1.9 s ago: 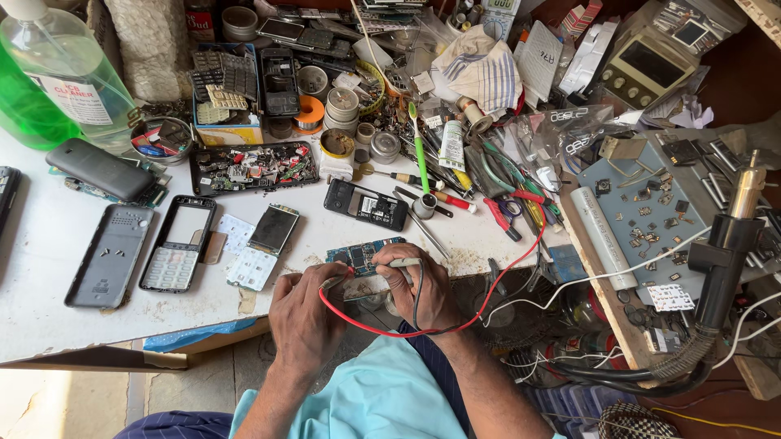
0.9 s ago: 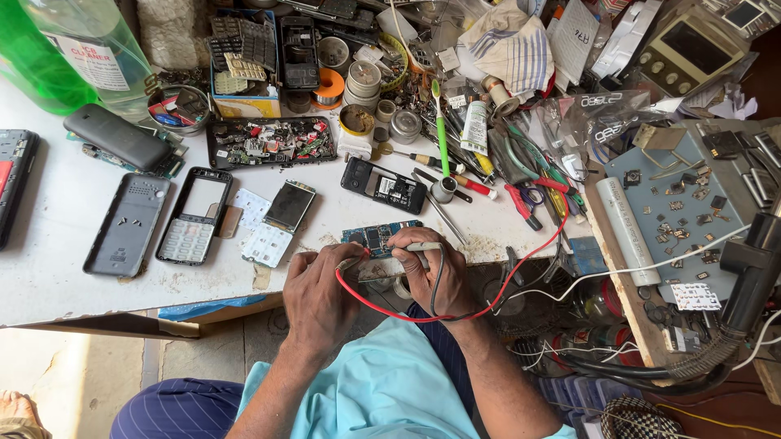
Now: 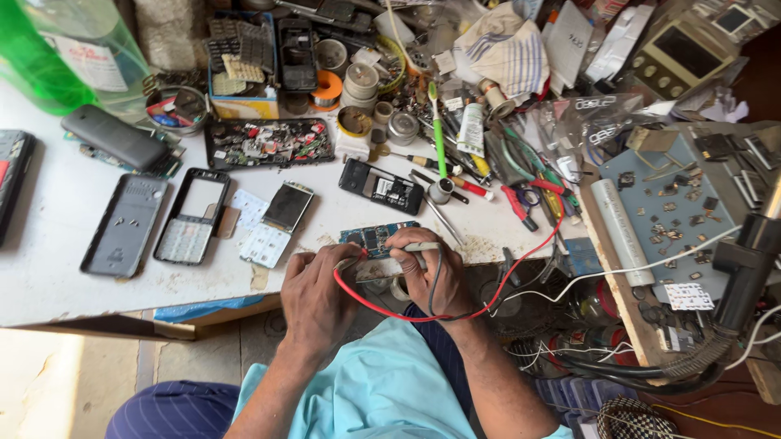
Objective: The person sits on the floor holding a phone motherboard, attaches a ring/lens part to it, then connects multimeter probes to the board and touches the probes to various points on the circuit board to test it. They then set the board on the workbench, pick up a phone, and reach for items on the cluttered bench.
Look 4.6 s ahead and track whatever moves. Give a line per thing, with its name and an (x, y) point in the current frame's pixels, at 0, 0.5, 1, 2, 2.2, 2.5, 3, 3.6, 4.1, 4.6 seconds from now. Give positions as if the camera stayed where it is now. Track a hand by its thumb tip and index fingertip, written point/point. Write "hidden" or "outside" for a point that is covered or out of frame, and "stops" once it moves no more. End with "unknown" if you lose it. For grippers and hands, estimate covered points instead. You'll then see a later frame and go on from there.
red-lead multimeter probe: (349, 261) (349, 260) (349, 262) (348, 261) (348, 260) (341, 267) (348, 293) stops
black-lead grey multimeter probe: (417, 246) (418, 245) (418, 247) (417, 246) (419, 245) (459, 256) (477, 262) (474, 256) (468, 252) (461, 257)
left hand: (355, 286)/(356, 251) (359, 282)/(355, 250) (357, 276)/(355, 251) (351, 284)/(355, 249) (349, 282)/(355, 250) (349, 268)/(348, 250) (353, 289)/(358, 272) (351, 289)/(357, 274) (344, 299)/(355, 276) (358, 291)/(358, 274)
right hand: (394, 253)/(400, 242) (392, 252)/(400, 240) (392, 252)/(400, 241) (395, 251)/(400, 241) (394, 251)/(400, 241) (424, 250)/(432, 239) (448, 253)/(456, 245) (445, 251)/(451, 242) (439, 253)/(444, 244) (432, 252)/(437, 241)

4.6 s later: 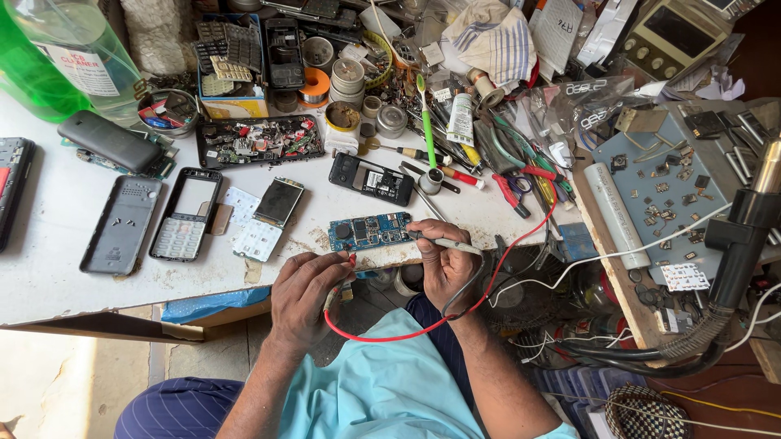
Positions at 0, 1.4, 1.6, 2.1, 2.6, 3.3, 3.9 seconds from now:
red-lead multimeter probe: (337, 283) (333, 251) stops
black-lead grey multimeter probe: (449, 244) (435, 232) (434, 232) (434, 229) (428, 228) stops
left hand: (349, 281)/(347, 263) (339, 261)/(336, 238) (338, 257)/(341, 236) (335, 269)/(341, 237) stops
right hand: (420, 240)/(425, 229) (407, 236)/(412, 225) (406, 236)/(412, 225) (407, 235)/(412, 224) (402, 233)/(404, 223) stops

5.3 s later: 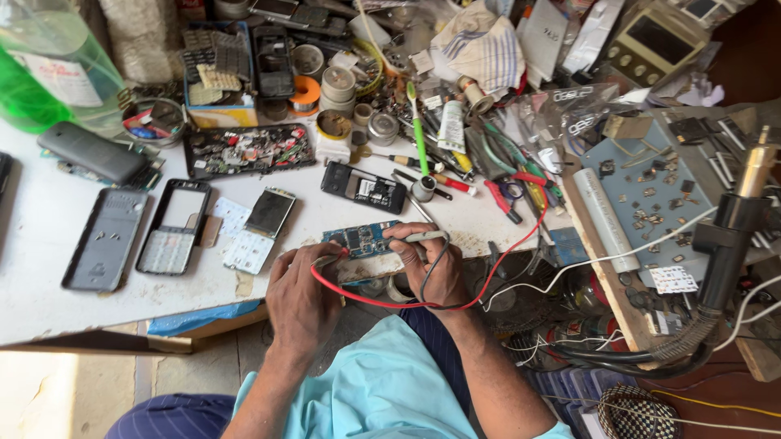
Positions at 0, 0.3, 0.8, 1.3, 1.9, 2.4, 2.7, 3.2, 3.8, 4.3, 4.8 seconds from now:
red-lead multimeter probe: (327, 259) (327, 260) (329, 259) (328, 259) (327, 259) (327, 259) (327, 259) (328, 266) (321, 278) stops
black-lead grey multimeter probe: (421, 237) (423, 236) (425, 236) (423, 236) (422, 236) (423, 236) (422, 235) (453, 251) (459, 256) (451, 250) (449, 245)
left hand: (327, 271)/(334, 249) (326, 278)/(334, 250) (331, 277)/(336, 251) (329, 279)/(335, 252) (325, 279)/(334, 249) (324, 280)/(334, 249) (324, 280)/(334, 249) (336, 276)/(332, 252) (322, 277)/(331, 260) (330, 277)/(336, 269) (332, 283)/(335, 265)
right hand: (393, 242)/(395, 233) (395, 242)/(398, 232) (399, 242)/(402, 232) (397, 241)/(400, 234) (396, 241)/(400, 233) (396, 242)/(399, 233) (396, 241)/(398, 233) (424, 243)/(433, 236) (429, 247)/(437, 240) (427, 243)/(432, 234) (424, 241)/(426, 231)

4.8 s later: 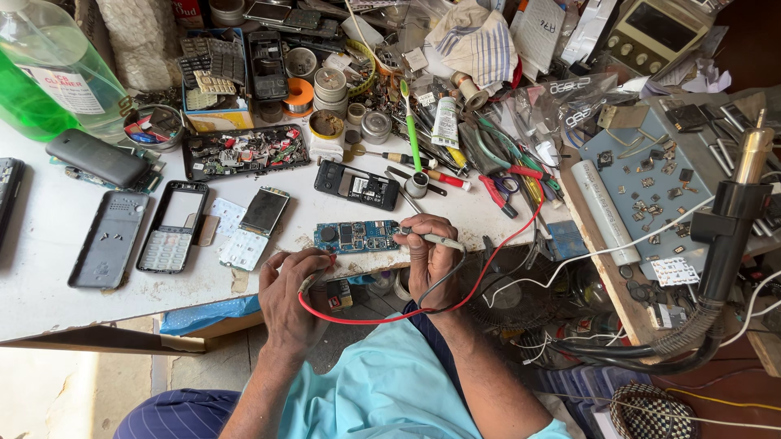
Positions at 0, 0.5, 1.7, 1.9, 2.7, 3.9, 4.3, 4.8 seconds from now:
red-lead multimeter probe: (314, 277) (311, 259) (304, 241) stops
black-lead grey multimeter probe: (437, 239) (432, 227) (426, 218) stops
left hand: (323, 279)/(324, 260) (320, 263)/(320, 246) (319, 251)/(319, 237) stops
right hand: (413, 236)/(414, 226) (404, 232)/(408, 225) (398, 227)/(402, 221) stops

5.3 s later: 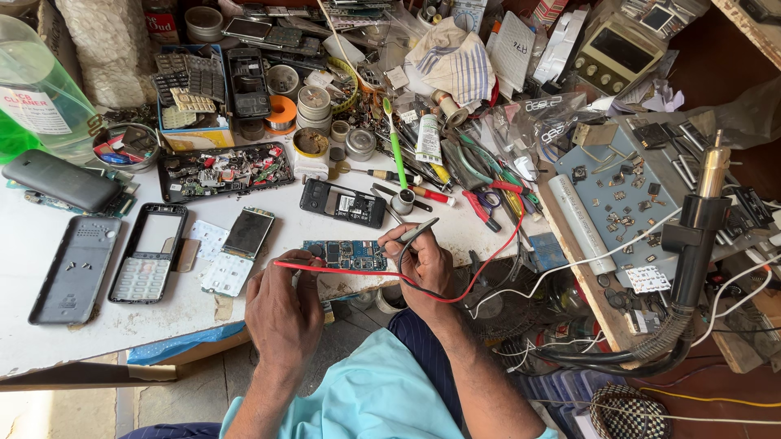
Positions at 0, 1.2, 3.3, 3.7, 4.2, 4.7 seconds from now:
blue smartphone with black screen: hidden hidden outside outside (522, 426) (467, 418)
left hand: (311, 270)/(306, 261) (312, 272)/(307, 262) (327, 401)/(325, 374) (338, 413)/(333, 385) (494, 414)/(510, 406) (429, 405)/(485, 404)
right hand: (389, 242)/(392, 239) (393, 245)/(396, 239) outside outside outside/(562, 430) outside/(503, 406)

